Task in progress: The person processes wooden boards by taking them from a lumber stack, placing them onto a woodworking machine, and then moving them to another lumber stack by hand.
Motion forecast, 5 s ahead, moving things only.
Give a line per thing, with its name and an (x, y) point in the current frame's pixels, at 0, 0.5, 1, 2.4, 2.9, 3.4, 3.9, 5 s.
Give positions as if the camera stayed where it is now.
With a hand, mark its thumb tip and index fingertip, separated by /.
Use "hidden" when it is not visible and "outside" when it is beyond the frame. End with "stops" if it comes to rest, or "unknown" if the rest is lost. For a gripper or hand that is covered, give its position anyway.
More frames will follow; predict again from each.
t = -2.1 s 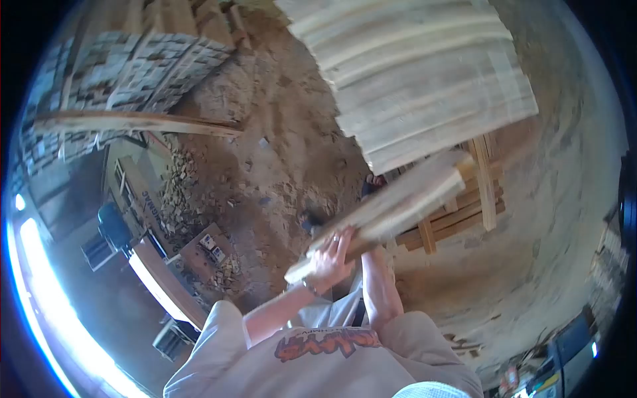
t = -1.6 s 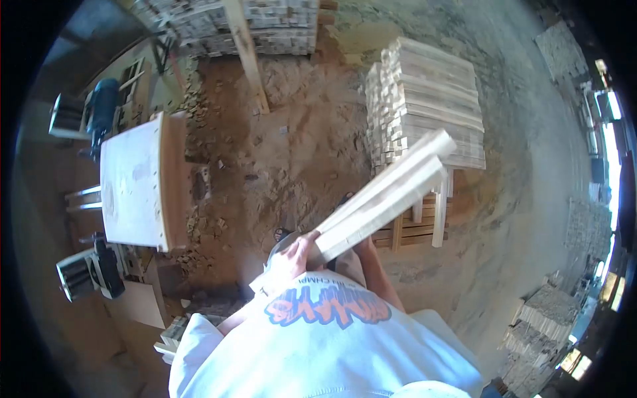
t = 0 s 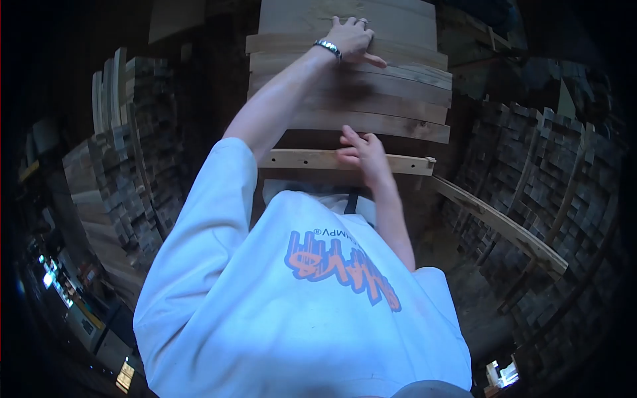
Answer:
left hand: (374, 67)/(358, 41) (247, 124)/(250, 121) (246, 138)/(250, 130) (246, 94)/(246, 83) (248, 111)/(248, 107) (233, 71)/(244, 70) (246, 88)/(252, 87) (244, 74)/(247, 74)
right hand: (346, 128)/(349, 137) (441, 144)/(443, 136) (443, 140)/(433, 139) (447, 109)/(445, 100) (438, 119)/(435, 116) (442, 77)/(438, 79) (439, 98)/(433, 93) (442, 86)/(438, 90)

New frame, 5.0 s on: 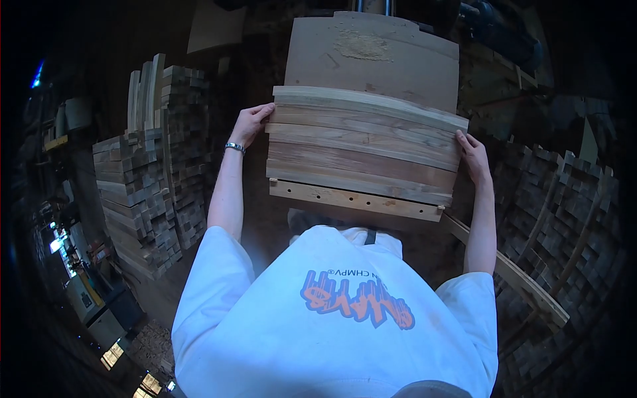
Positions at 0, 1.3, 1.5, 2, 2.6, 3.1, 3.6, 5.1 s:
bundle of wooden boards: (365, 141) (356, 142) (361, 138) (374, 58) outside outside outside (363, 135)
sliding saw table with wooden fence: (368, 109) (368, 109) (367, 109) (376, 42) outside outside outside (360, 92)
left hand: (270, 104)/(274, 104) (327, 141)/(317, 116) (385, 117)/(381, 96) (387, 29)/(383, 14) outside outside outside (355, 140)/(380, 87)
right hand: (458, 132)/(455, 135) (413, 169)/(444, 157) (340, 186)/(357, 169) (354, 92)/(369, 75) (362, 4)/outside outside outside (362, 184)/(373, 152)

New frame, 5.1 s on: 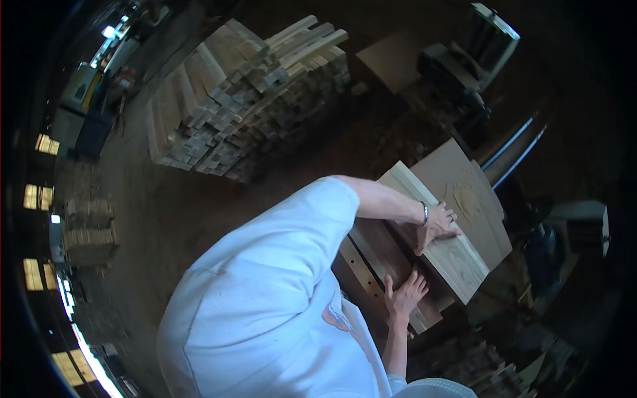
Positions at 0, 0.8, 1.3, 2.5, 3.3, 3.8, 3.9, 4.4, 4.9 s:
bundle of wooden boards: (418, 249) (272, 109) (247, 55) (259, 38) (235, 44) hidden hidden hidden hidden
left hand: (413, 248)/(458, 233) (204, 113)/(237, 78) (206, 46)/(227, 41) (263, 24)/(252, 16) (236, 72)/(226, 69) (191, 266)/(189, 272) (194, 283)/(193, 290) (213, 341)/(212, 347) (225, 330)/(223, 338)
right hand: (390, 278)/(418, 266) (295, 126)/(310, 116) (250, 52)/(262, 53) (269, 28)/(266, 41) (222, 44)/(219, 32) (162, 174)/(157, 170) (170, 230)/(170, 228) (240, 325)/(251, 321) (240, 324)/(251, 322)

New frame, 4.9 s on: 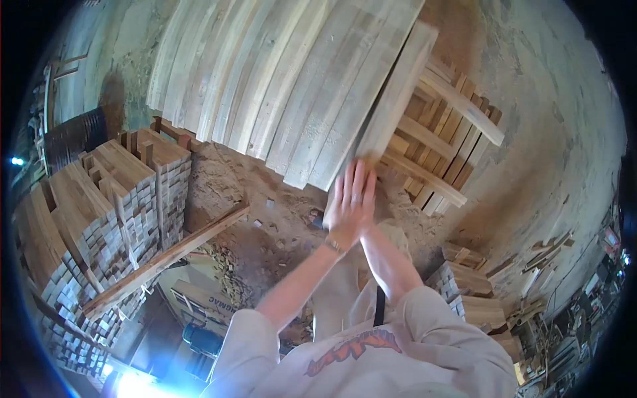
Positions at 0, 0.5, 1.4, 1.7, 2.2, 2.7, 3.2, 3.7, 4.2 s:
bundle of wooden boards: (390, 107) (370, 206) outside outside (260, 377) (264, 374) (269, 370) stops
left hand: (372, 199)/(368, 172) (357, 268)/(336, 247) outside outside (253, 378)/(250, 372) (308, 379)/(308, 377) (318, 374)/(318, 368) (312, 375)/(315, 368) (309, 375)/(313, 369)
right hand: (360, 184)/(346, 187) (365, 200)/(352, 202) outside/(253, 390) (243, 392)/(249, 387) (259, 375)/(266, 358) (224, 350)/(217, 344) (219, 346)/(223, 338) (225, 348)/(225, 340) (225, 344)/(225, 335)

